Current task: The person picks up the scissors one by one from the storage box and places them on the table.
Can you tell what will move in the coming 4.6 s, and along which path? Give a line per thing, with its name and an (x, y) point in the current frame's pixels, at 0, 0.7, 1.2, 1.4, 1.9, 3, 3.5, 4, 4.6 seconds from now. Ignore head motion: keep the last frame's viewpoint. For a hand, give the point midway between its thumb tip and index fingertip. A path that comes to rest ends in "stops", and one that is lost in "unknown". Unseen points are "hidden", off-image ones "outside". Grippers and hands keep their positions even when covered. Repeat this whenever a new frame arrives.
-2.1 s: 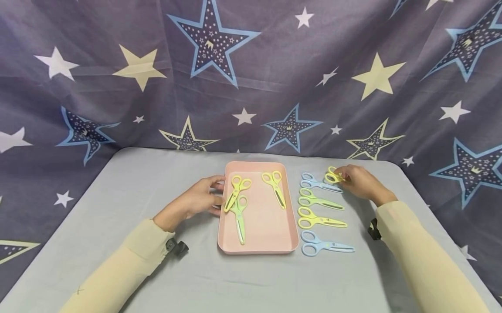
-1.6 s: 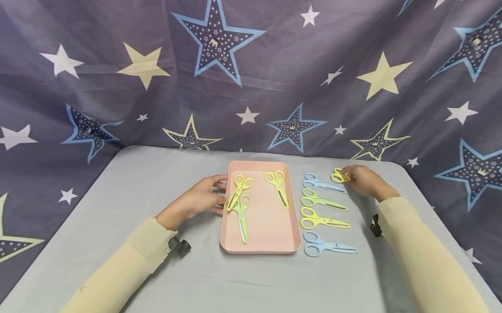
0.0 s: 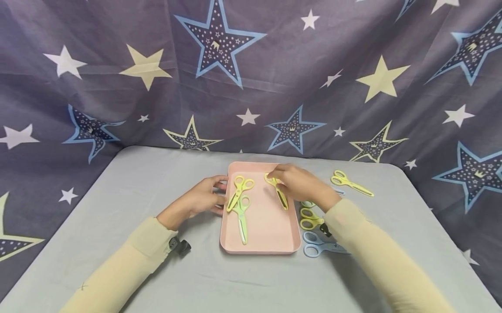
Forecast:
yellow scissors: (278, 190) (279, 193) (271, 197) (270, 197) (269, 197) (266, 206) (264, 202) stops
right hand: (267, 182) (263, 186) (252, 192) (252, 193) (253, 193) (251, 198) (252, 202) stops

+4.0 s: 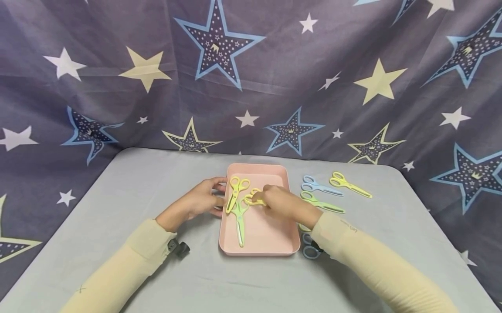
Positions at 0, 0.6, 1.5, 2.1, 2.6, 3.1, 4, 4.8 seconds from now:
yellow scissors: (261, 201) (262, 201) (274, 181) (324, 179) (343, 192) (349, 200) (353, 201) (357, 203)
right hand: (252, 203) (253, 203) (270, 189) (314, 188) (334, 197) (342, 206) (344, 202) (298, 184)

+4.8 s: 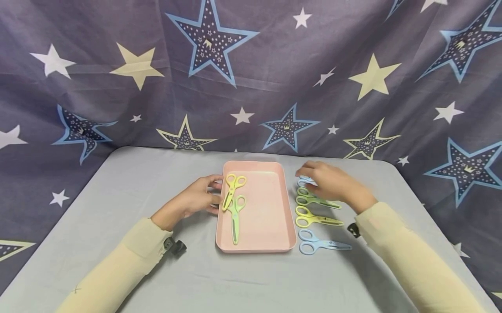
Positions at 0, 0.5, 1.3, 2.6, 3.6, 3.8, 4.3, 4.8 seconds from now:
yellow scissors: (231, 190) (231, 190) (230, 194) (234, 189) (246, 195) (249, 194) (269, 178) (313, 183)
right hand: (294, 181) (251, 183) (225, 188) (230, 198) (244, 198) (250, 196) (268, 184) (309, 189)

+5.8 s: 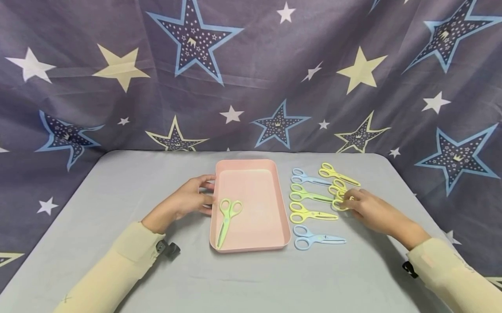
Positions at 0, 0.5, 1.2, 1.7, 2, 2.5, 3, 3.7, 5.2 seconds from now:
yellow scissors: (343, 203) (343, 208) (351, 213) stops
light green scissors: (227, 221) (227, 221) (227, 221) (225, 223) (225, 234) (229, 213) (236, 213) (267, 181) (348, 231)
right hand: (337, 208) (334, 210) (262, 195) (221, 215) (215, 224) (225, 214) (235, 214) (266, 189) (344, 239)

